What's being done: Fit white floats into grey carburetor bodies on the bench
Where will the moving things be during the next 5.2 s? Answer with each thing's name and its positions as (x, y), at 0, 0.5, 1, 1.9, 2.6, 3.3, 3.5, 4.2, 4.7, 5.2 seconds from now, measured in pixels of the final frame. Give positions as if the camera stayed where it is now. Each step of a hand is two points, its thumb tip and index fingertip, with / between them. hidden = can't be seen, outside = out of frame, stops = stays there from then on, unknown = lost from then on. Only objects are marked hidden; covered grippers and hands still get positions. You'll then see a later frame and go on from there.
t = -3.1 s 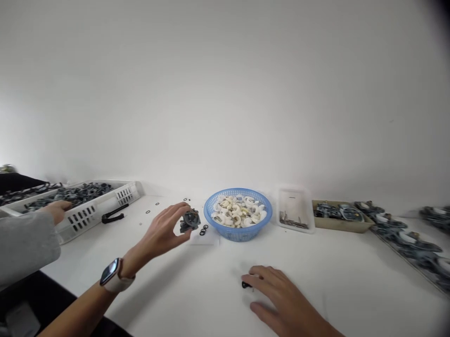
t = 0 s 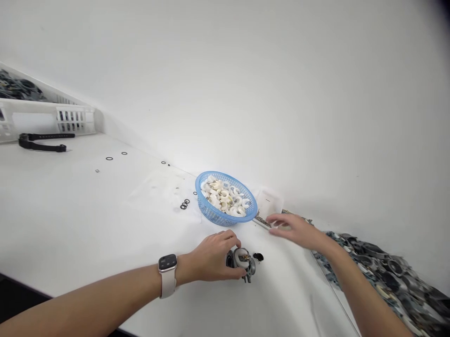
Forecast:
thin metal pin: hidden hidden hidden (251, 253) (250, 253) (251, 254) (253, 262) hidden hidden hidden
left hand: (244, 275)/(241, 252) (246, 270)/(241, 255) (247, 269)/(240, 255) (244, 266)/(245, 258) stops
right hand: (270, 231)/(264, 224) (258, 218)/(260, 219) (266, 217)/(263, 218) (255, 253)/(252, 246) (253, 252)/(249, 246) (254, 253)/(249, 252) (256, 262)/(249, 252) (258, 270)/(252, 255) stops

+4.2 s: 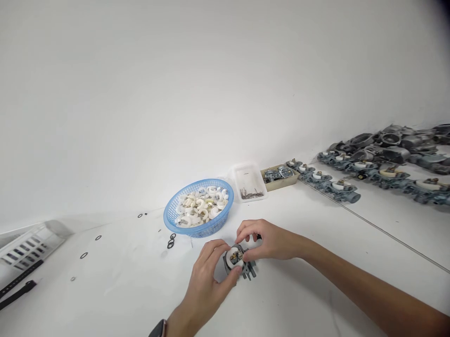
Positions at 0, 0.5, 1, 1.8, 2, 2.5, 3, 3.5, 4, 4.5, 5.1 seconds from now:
left hand: (235, 264)/(233, 251) (234, 264)/(231, 251) (234, 263)/(231, 252) (235, 263)/(232, 251) (233, 263)/(232, 250) (235, 264)/(231, 251) (237, 270)/(233, 251) (236, 264)/(236, 252) (240, 272)/(233, 247) (243, 276)/(237, 248) (226, 262)/(227, 246)
right hand: (244, 261)/(235, 249) (244, 260)/(235, 249) (243, 260)/(236, 252) (243, 260)/(238, 253) (244, 262)/(239, 253) (244, 261)/(237, 253) (243, 262)/(238, 254) (243, 261)/(237, 253) (243, 261)/(237, 253) (245, 260)/(236, 254) (243, 286)/(219, 246)

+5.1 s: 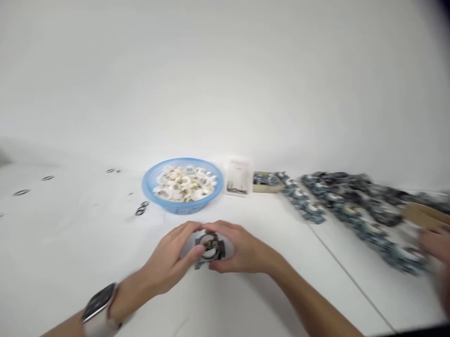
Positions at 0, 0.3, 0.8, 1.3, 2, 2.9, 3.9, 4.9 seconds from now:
grey carburetor body: (210, 250) (235, 247) (341, 246) (332, 238) (333, 233) stops
white plastic float: (209, 245) (235, 241) (346, 240) (335, 230) (333, 226) stops
small black knob-shaped part: hidden hidden (232, 231) (232, 231) (232, 231) (211, 241) (203, 244) (203, 248)
left hand: (202, 245)/(205, 230) (199, 244)/(202, 236) (208, 262)/(209, 242) (208, 263)/(211, 244) (207, 257)/(208, 246) (208, 253)/(204, 248) (201, 247)/(206, 243) (205, 249)/(204, 249)
right hand: (212, 271)/(199, 228) (236, 262)/(230, 225) (338, 239)/(344, 232) (323, 228)/(331, 221) (244, 235)/(226, 229) (214, 245)/(201, 245) (209, 240)/(207, 252) (207, 246)/(210, 257)

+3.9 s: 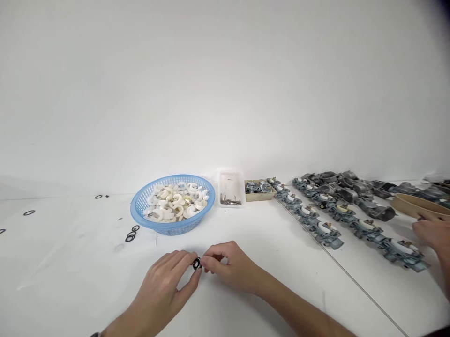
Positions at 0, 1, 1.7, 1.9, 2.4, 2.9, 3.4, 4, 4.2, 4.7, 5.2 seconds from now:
small black knob-shaped part: (197, 264) (197, 269) (197, 271) (196, 272) (196, 273) stops
left hand: (195, 268)/(200, 263) (199, 270)/(199, 270) (199, 272)/(198, 272) (199, 273)/(197, 274) (198, 273)/(200, 278) (199, 275)/(199, 281) (200, 280)/(198, 279) stops
right hand: (204, 259)/(202, 273) (202, 266)/(206, 278) (202, 267)/(206, 281) (201, 268)/(209, 282) (202, 270)/(213, 284) (201, 272)/(215, 285) (201, 270)/(204, 282) (202, 271)/(201, 280) (202, 269)/(204, 282) (202, 272)/(205, 282) (202, 274)/(206, 283)

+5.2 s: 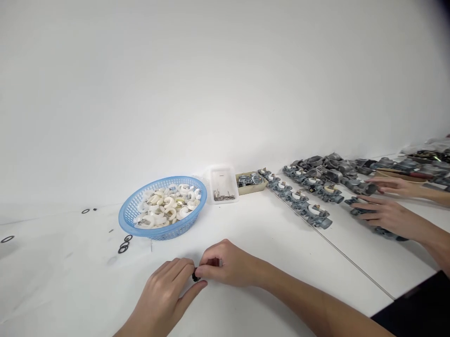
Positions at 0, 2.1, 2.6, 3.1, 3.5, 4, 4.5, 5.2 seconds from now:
small black knob-shaped part: (195, 275) (197, 286) (209, 258) (220, 235) stops
grey carburetor body: hidden hidden (200, 261) (196, 269) (190, 273) (192, 273) (184, 279) (194, 271)
white plastic float: hidden hidden hidden hidden hidden hidden (190, 243) (191, 262)
right hand: (198, 273)/(204, 281) (199, 292)/(201, 280) (212, 239)/(204, 242) (210, 233)/(207, 233) (193, 201)/(187, 201) (177, 201)/(177, 197) (179, 232)/(179, 224) (216, 196)/(217, 195)

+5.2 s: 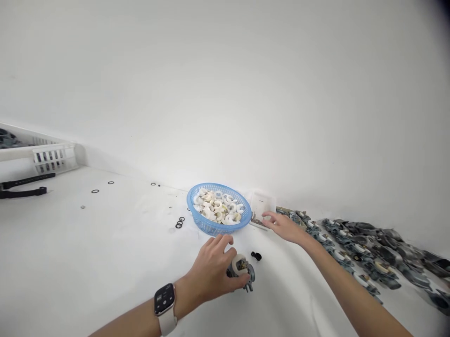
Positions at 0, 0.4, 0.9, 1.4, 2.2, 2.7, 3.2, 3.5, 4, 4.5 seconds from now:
left hand: (243, 276)/(233, 265) (245, 278)/(234, 265) (242, 279)/(237, 266) (244, 278)/(238, 263) (244, 274)/(247, 266) stops
right hand: (262, 220)/(260, 219) (252, 219)/(253, 215) (255, 216)/(256, 216) (253, 245)/(249, 235) (251, 256)/(248, 253) (252, 258)/(248, 254) (252, 261)/(247, 256) (255, 259)/(248, 258) (260, 276)/(246, 259) (259, 277)/(246, 260)

